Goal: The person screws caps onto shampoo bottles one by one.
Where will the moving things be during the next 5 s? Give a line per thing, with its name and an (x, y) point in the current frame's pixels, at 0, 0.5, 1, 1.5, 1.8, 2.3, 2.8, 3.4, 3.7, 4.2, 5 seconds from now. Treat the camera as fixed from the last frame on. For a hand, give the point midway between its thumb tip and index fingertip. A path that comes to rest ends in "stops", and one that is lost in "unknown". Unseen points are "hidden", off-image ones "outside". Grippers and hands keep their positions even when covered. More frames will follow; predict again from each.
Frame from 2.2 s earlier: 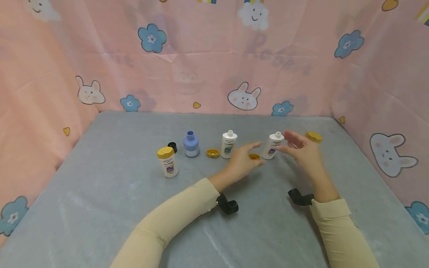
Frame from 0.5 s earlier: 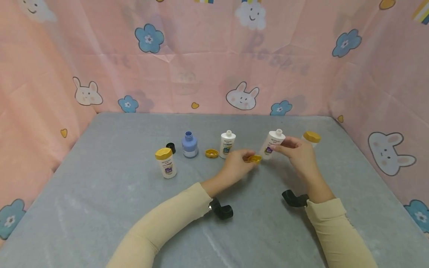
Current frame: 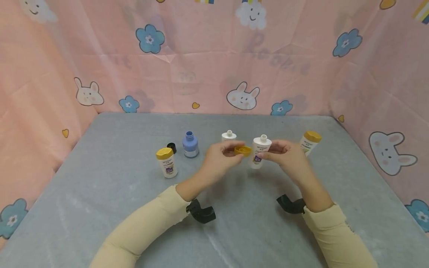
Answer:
white shampoo bottle with purple label: (260, 153) (248, 164) (243, 169) (242, 172) (242, 174) (241, 177) (240, 180) (241, 184) stops
yellow oval bottle cap: (243, 150) (228, 150) (223, 152) (222, 154) (222, 155) (225, 161) (226, 165) stops
left hand: (250, 150) (237, 151) (229, 152) (229, 153) (227, 155) (230, 159) (232, 163) (232, 169) (232, 169) (232, 169) (233, 162)
right hand: (264, 149) (253, 159) (248, 164) (245, 166) (244, 168) (242, 172) (240, 176) stops

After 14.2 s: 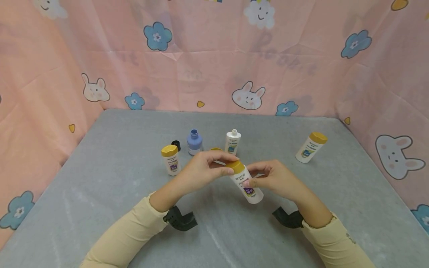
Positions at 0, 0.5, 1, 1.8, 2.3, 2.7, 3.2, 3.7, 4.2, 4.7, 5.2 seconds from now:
white shampoo bottle with purple label: (247, 185) (247, 187) (248, 192) (248, 176) (246, 176) (246, 178) (246, 183) (247, 186) (250, 176) (248, 178) (248, 180)
yellow oval bottle cap: (236, 167) (236, 168) (237, 171) (236, 158) (233, 160) (233, 160) (235, 163) (235, 165) (238, 158) stops

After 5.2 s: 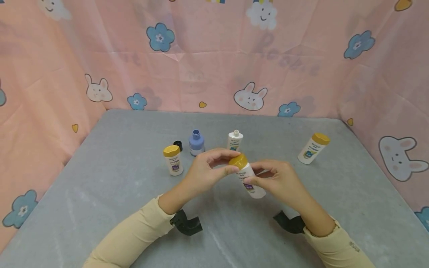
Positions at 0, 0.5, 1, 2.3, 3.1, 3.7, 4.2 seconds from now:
white shampoo bottle with purple label: (250, 181) (251, 180) (250, 182) (249, 189) (255, 170) (267, 153) (273, 150)
yellow oval bottle cap: (239, 162) (239, 160) (238, 163) (240, 169) (252, 151) (270, 137) (277, 136)
right hand: (249, 175) (250, 173) (248, 176) (251, 182) (260, 161) (274, 147) (279, 145)

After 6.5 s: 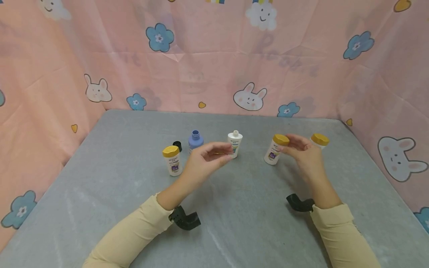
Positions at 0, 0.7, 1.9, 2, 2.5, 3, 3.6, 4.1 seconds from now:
white shampoo bottle with teal label: (234, 144) (234, 144) (234, 144) (234, 144) (235, 146) (238, 146) (246, 152) (245, 157)
left hand: (237, 153) (230, 144) (227, 149) (227, 149) (227, 152) (228, 153) (228, 149) (229, 145)
right hand: (287, 140) (283, 136) (244, 141) (243, 141) (239, 143) (243, 142) (249, 147) (247, 153)

